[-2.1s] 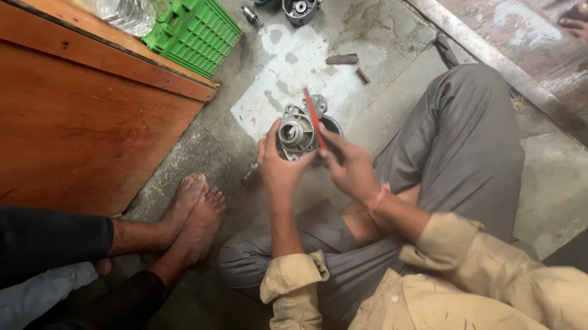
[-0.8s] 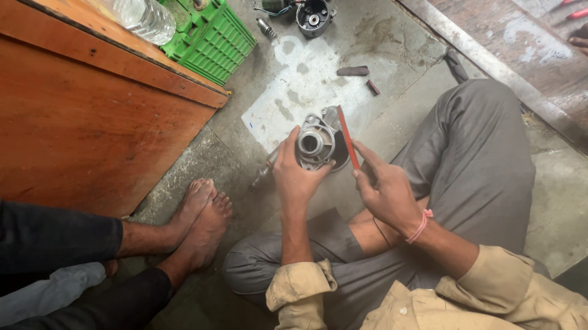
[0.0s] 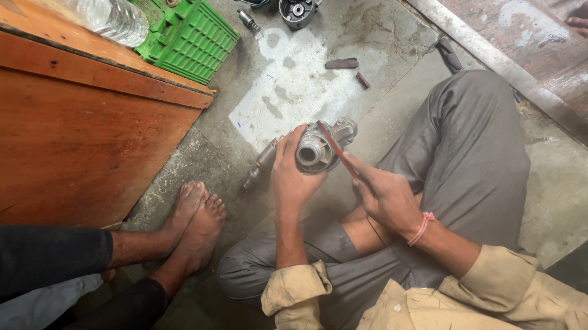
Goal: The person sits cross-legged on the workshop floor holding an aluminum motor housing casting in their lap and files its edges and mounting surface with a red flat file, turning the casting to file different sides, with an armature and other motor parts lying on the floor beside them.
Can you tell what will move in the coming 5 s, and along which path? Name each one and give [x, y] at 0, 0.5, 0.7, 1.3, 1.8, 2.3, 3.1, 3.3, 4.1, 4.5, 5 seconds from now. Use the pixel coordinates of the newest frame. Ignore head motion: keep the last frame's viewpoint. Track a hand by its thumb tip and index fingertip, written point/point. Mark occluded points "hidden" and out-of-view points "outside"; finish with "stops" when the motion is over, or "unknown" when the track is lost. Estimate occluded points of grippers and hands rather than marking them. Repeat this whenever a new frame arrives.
aluminum motor housing casting: [321, 147] [322, 147] [321, 146] [322, 145] [322, 145] [323, 144] [323, 144] [322, 144] [331, 136] [327, 146] [320, 147]
red flat file: [337, 150] [319, 128] [335, 146] [337, 145] [339, 148] [372, 144] [336, 124] [349, 157] [383, 162] [385, 146] [355, 151]
left hand: [327, 168]/[303, 125] [337, 162]/[306, 125] [331, 162]/[298, 125] [330, 162]/[298, 126] [330, 162]/[300, 128] [329, 161]/[304, 127] [332, 162]/[304, 129] [329, 162]/[300, 128] [340, 155]/[308, 124] [343, 161]/[313, 128] [325, 166]/[305, 131]
right hand: [356, 184]/[347, 152] [351, 165]/[332, 137] [365, 182]/[343, 153] [380, 184]/[347, 152] [380, 194]/[351, 159] [388, 178]/[383, 146] [351, 159]/[345, 134] [367, 202]/[357, 174] [398, 192]/[393, 166] [401, 184]/[398, 156] [378, 185]/[371, 157]

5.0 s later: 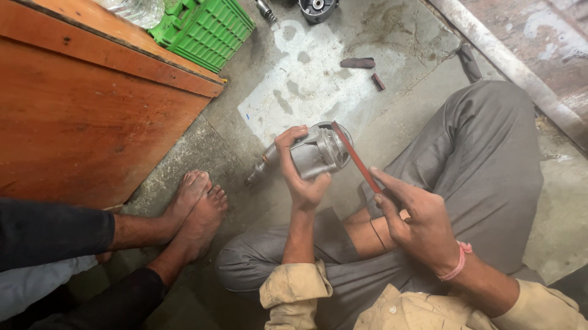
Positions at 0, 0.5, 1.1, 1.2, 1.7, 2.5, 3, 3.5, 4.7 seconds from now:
aluminum motor housing casting: [319, 153] [317, 146] [321, 148] [322, 148] [326, 149] [324, 143] [330, 135] [335, 134] [323, 155]
red flat file: [356, 160] [348, 166] [344, 147] [342, 144] [344, 141] [353, 158] [354, 143] [380, 170] [391, 160]
left hand: [323, 173]/[304, 133] [325, 169]/[305, 126] [329, 167]/[312, 129] [331, 170]/[313, 133] [330, 172]/[316, 134] [331, 158]/[314, 125] [337, 150]/[317, 118] [345, 147]/[323, 114] [328, 133]/[277, 115]
right hand: [379, 200]/[375, 169] [373, 217]/[366, 186] [368, 202]/[359, 170] [365, 200]/[356, 167] [363, 196]/[355, 163] [367, 198]/[362, 172] [363, 185]/[360, 160] [392, 204]/[389, 178] [399, 187]/[394, 169]

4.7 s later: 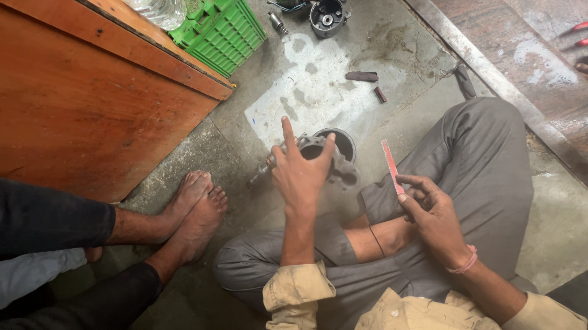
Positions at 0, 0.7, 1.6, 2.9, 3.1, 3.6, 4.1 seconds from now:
aluminum motor housing casting: [326, 161] [337, 149] [342, 145] [346, 141] [344, 139] [341, 131] [337, 125]
red flat file: [393, 170] [398, 166] [404, 129] [390, 120] [394, 110] [382, 72] [377, 66]
left hand: [333, 140]/[283, 120] [316, 158]/[313, 128] [354, 164]/[325, 126] [356, 154]/[324, 125] [354, 154]/[322, 124] [351, 146]/[320, 116] [348, 141]/[316, 110]
right hand: [401, 197]/[395, 180] [404, 195]/[407, 167] [413, 165]/[407, 149] [373, 122]/[384, 112] [378, 111]/[381, 106] [361, 93]/[375, 68] [359, 88]/[373, 62]

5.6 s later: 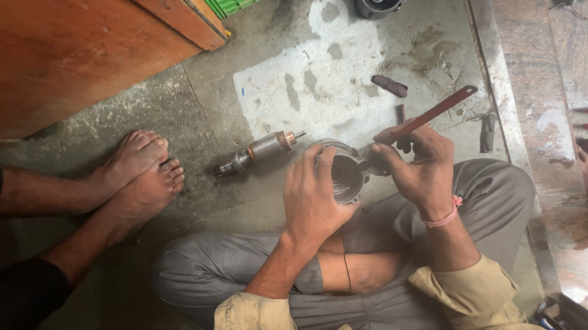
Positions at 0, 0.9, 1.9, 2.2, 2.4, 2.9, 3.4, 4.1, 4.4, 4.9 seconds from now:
red flat file: [425, 117] [424, 123] [432, 127] [435, 123] [477, 126] [442, 166] [453, 182] [446, 190] [438, 192] [456, 196]
right hand: [376, 147]/[381, 140] [371, 152]/[377, 148] [372, 153]/[377, 147] [378, 145]/[386, 140] [408, 140]/[421, 131] [389, 172]/[405, 166] [395, 172]/[413, 174] [393, 174]/[413, 178] [387, 174]/[405, 177] [395, 175]/[414, 180]

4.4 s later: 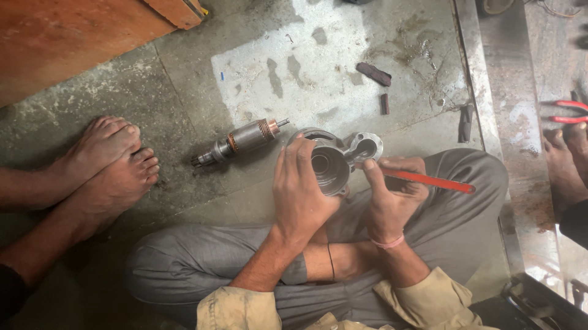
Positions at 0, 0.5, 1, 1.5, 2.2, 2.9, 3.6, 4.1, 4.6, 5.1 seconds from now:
red flat file: [420, 179] [437, 183] [432, 176] [432, 178] [428, 184] [426, 191] [433, 186] stops
right hand: [372, 162]/[389, 165] [379, 163]/[397, 167] [378, 163]/[396, 164] [382, 164]/[401, 165] [377, 166]/[394, 172] [374, 166]/[390, 174] [379, 163]/[392, 170] [377, 164]/[390, 169] stops

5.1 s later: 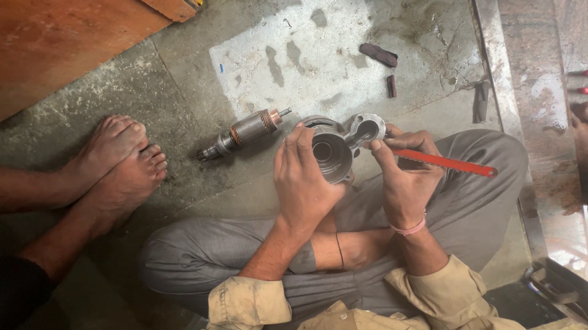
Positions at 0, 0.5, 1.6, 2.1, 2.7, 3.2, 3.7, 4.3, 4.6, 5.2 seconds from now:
red flat file: [438, 160] [443, 157] [440, 155] [436, 157] [426, 162] [426, 167] [435, 168] [442, 166] [440, 165] [418, 163]
right hand: [377, 143]/[389, 146] [378, 141]/[389, 145] [378, 141]/[389, 148] [377, 144]/[387, 151] [366, 146]/[380, 153] [366, 149]/[378, 155] [374, 150]/[389, 155] [374, 148]/[388, 153] [374, 149]/[389, 155] [363, 150]/[377, 153]

